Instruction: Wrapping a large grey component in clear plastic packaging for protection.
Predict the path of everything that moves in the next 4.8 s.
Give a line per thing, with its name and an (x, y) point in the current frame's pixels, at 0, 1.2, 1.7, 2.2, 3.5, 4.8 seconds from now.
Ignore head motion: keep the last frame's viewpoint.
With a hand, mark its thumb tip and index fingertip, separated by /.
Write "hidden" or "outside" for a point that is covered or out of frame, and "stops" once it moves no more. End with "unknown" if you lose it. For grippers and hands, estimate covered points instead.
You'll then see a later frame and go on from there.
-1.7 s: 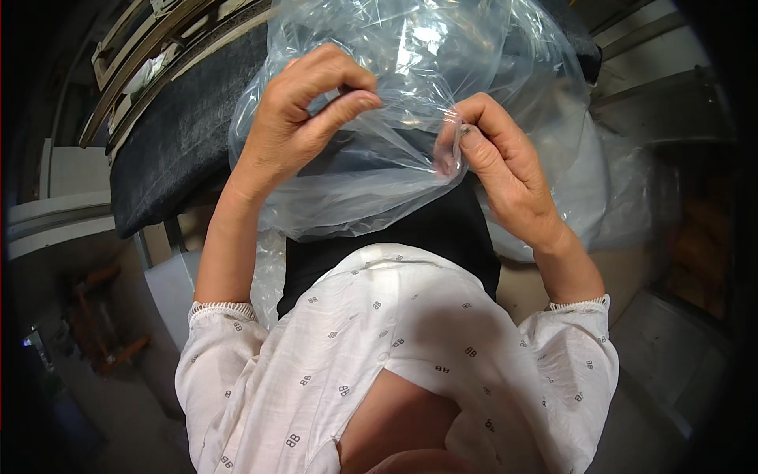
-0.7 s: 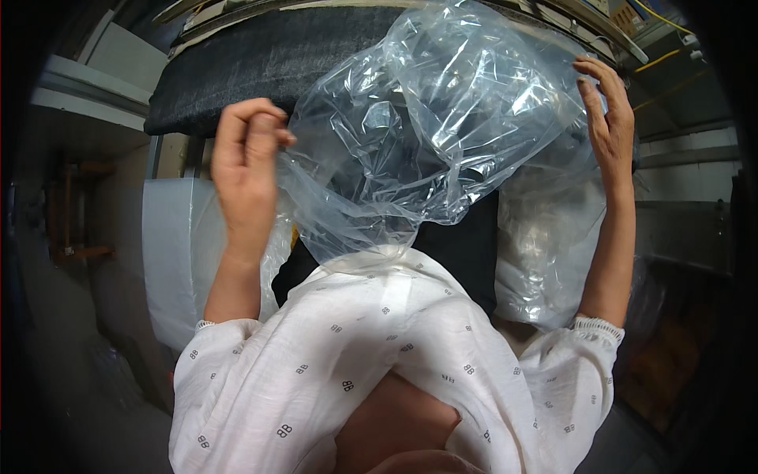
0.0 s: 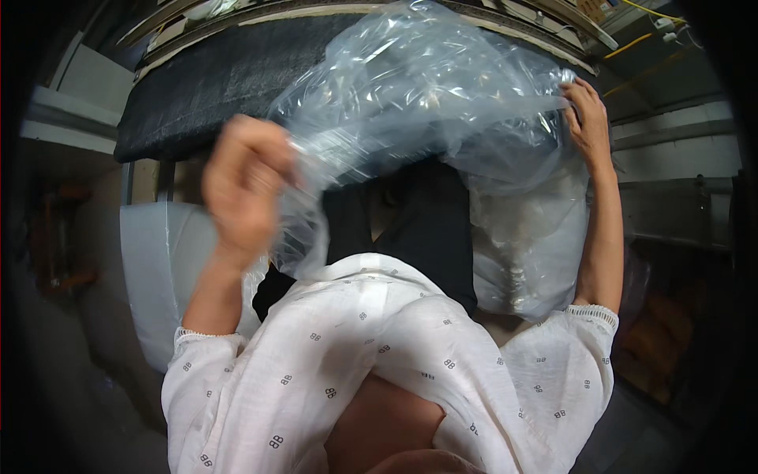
large clear plastic bag: (420, 107) (296, 107) (342, 80) (369, 84) (326, 82) (312, 103)
left hand: (267, 144)/(271, 137) (126, 64)/(132, 58) (169, 16)/(178, 12) (220, 16)/(216, 20) (179, 51)/(181, 47) (128, 93)/(141, 84)
right hand: (569, 104)/(570, 97) (569, 19)/(553, 12) (581, 32)/(578, 32) (530, 28)/(531, 33) (534, 60)/(536, 62) (546, 70)/(545, 64)

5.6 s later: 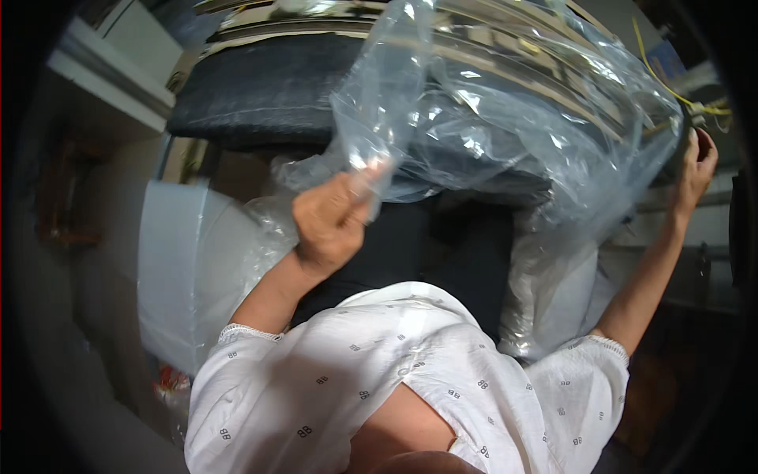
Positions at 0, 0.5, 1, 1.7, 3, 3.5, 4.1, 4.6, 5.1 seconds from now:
large clear plastic bag: (486, 130) (517, 175) (550, 200) (548, 205) (531, 259) (503, 209) (421, 159) (371, 138) (393, 140)
left hand: (361, 193)/(378, 162) (492, 287)/(513, 255) (546, 177)/(555, 165) (531, 183)/(543, 165) (195, 60)/(188, 60) (161, 100)/(154, 102) (212, 52)/(212, 55) (206, 47)/(201, 51) (204, 42)/(202, 46)
right hand: (689, 129)/(688, 123) (543, 169)/(533, 145) (550, 220)/(546, 185) (573, 225)/(558, 181) (673, 313)/(676, 313) (615, 178)/(625, 165) (526, 128)/(518, 113) (351, 187)/(356, 156) (309, 208)/(304, 187)

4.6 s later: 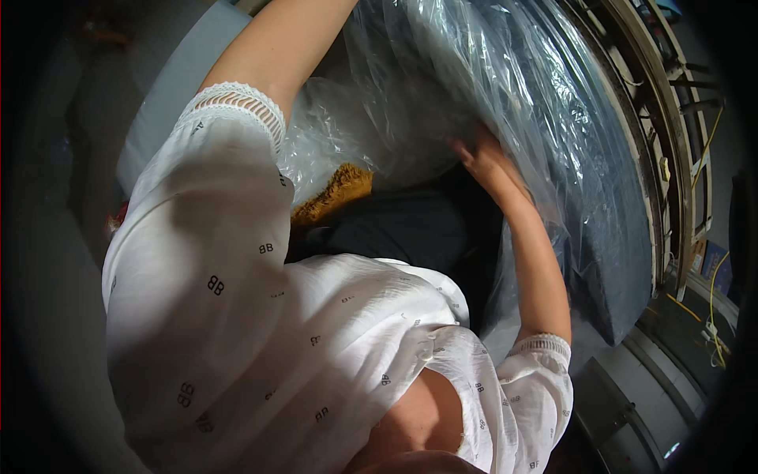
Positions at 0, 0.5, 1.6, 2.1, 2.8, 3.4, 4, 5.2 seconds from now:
large clear plastic bag: (509, 118) (511, 128) (591, 283) (542, 215) (548, 225) (549, 173) (539, 141) (539, 131)
right hand: (454, 142)/(476, 117) (412, 137)/(422, 112) (601, 467)/(602, 465) (611, 313)/(626, 309) (637, 286)/(638, 287) (660, 297)/(662, 297) (658, 281)/(657, 283) (651, 315)/(655, 318)

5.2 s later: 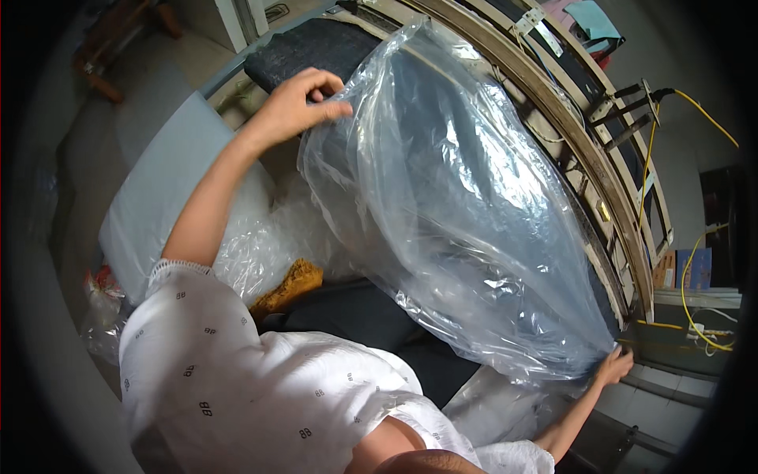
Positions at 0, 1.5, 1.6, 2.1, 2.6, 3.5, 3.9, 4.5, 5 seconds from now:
large clear plastic bag: (462, 213) (466, 289) (463, 295) (467, 296) (476, 303) (480, 303) (499, 311) (452, 230) (534, 345)
left hand: (343, 97)/(338, 89) (453, 179)/(460, 170) (453, 181)/(460, 173) (444, 171)/(450, 162) (458, 199)/(469, 168) (508, 224)/(498, 212) (457, 232)/(460, 216) outside (454, 100)/(459, 74)
right hand: (621, 345)/(627, 346) (468, 218)/(455, 229) (466, 211)/(453, 218) (474, 239)/(476, 241) (501, 261)/(500, 258) (503, 289)/(532, 268) (484, 311)/(510, 292) (522, 399)/(524, 402) (559, 432)/(559, 418)

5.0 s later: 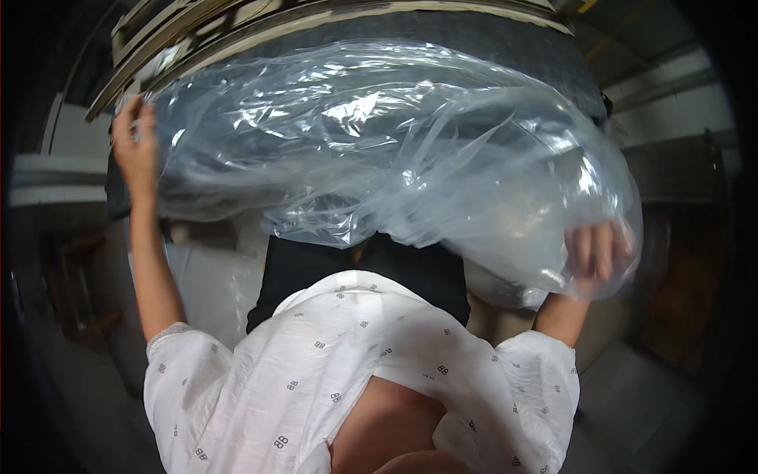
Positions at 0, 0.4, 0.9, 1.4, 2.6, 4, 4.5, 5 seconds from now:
large clear plastic bag: (391, 148) (282, 147) (161, 201) (189, 202) (182, 190) (236, 178) (233, 184) (242, 190)
left hand: (155, 108)/(143, 96) (358, 238)/(358, 222) (246, 279)/(224, 241) (297, 280)/(299, 271) (137, 198)/(148, 200) (164, 228)/(165, 230) (133, 199)/(118, 187) (128, 126)/(128, 114)
right hand: (604, 205)/(591, 187) (334, 188)/(319, 190) (118, 66)/(111, 68) (107, 181)/(114, 160) outside/(86, 40) outside outside (377, 20)/(246, 22)

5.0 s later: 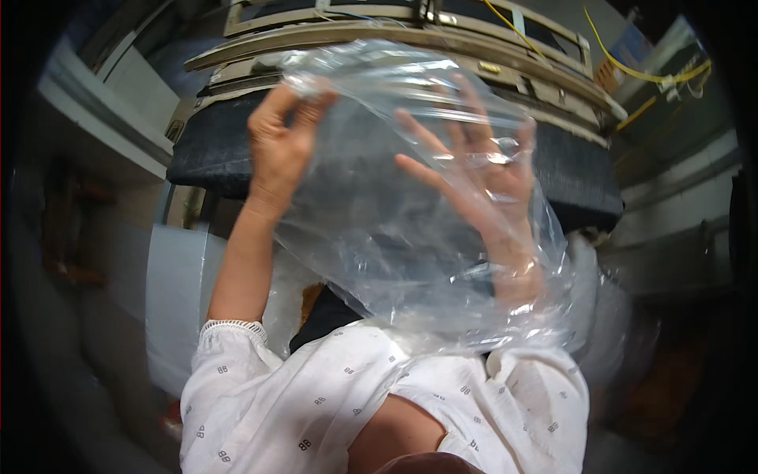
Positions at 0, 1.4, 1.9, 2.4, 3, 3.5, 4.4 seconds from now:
large clear plastic bag: (420, 196) (482, 280) (491, 296) (492, 293) (481, 280) (523, 248) (406, 196)
left hand: (323, 96)/(321, 87) (481, 298)/(496, 295) (529, 277)/(530, 265) (531, 265)/(526, 264) (209, 151)/(205, 148) (163, 155)/(160, 157) (214, 111)/(214, 112)
right hand: (536, 124)/(460, 83) (522, 289)/(503, 281) (531, 295)/(529, 275) (555, 269)/(554, 260) (574, 327)/(583, 324) (679, 175)/(689, 175) (578, 122)/(580, 118)

